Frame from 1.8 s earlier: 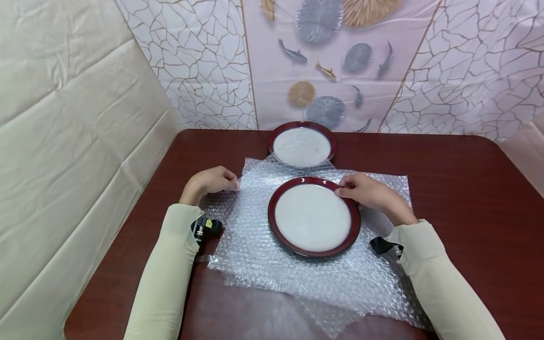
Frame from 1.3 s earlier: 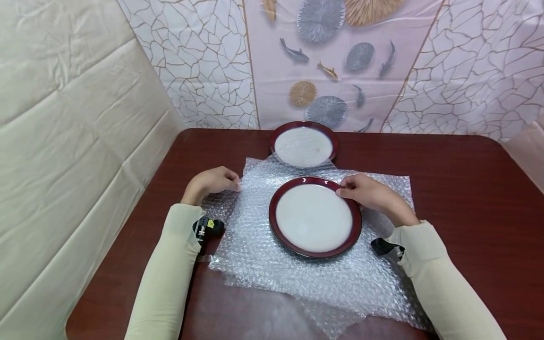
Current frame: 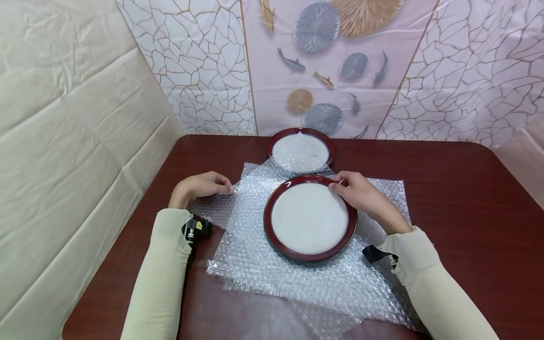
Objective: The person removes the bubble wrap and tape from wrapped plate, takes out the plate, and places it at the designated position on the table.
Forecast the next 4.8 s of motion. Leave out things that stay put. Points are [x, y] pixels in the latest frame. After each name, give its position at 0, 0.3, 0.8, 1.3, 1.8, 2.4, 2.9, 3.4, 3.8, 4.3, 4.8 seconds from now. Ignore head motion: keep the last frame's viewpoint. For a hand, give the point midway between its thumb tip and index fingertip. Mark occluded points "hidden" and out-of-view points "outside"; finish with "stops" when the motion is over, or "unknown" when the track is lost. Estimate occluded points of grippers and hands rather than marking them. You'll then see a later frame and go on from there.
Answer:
white plate with dark red rim: [310, 217] [311, 219] [311, 222] [313, 219] [317, 210] [332, 186] [338, 172] [336, 163] [332, 146] [318, 138] [325, 135]
left hand: [237, 193] [235, 193] [236, 193] [239, 192] [252, 173] [285, 207] [282, 214] [280, 217] stops
right hand: [335, 187] [333, 188] [333, 192] [333, 189] [338, 179] [361, 165] [373, 157] [377, 156] [375, 145] [357, 139] [356, 140]

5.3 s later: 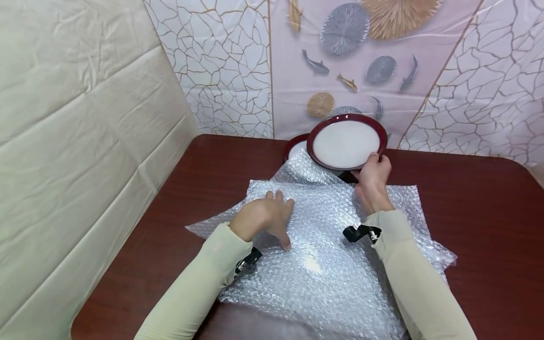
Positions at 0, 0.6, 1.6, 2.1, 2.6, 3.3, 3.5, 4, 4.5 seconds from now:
white plate with dark red rim: [347, 143] [351, 142] [327, 153] [323, 151] stops
right hand: [378, 150] [381, 150] [358, 156] [350, 154] [348, 159] [352, 162] [352, 164] [354, 160] [359, 151]

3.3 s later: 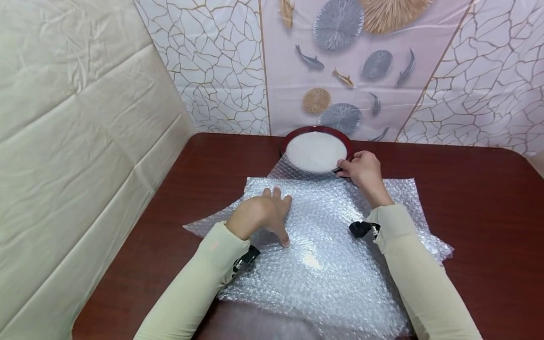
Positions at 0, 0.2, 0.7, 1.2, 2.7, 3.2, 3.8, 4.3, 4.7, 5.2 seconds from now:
left hand: [294, 220] [294, 220] [293, 219] [293, 217] [264, 186] [265, 184] [281, 193] [293, 224] [293, 228] [289, 225]
right hand: [349, 158] [349, 159] [351, 155] [355, 146] [397, 219] [396, 189] [380, 192] [367, 207] [363, 222] [359, 223]

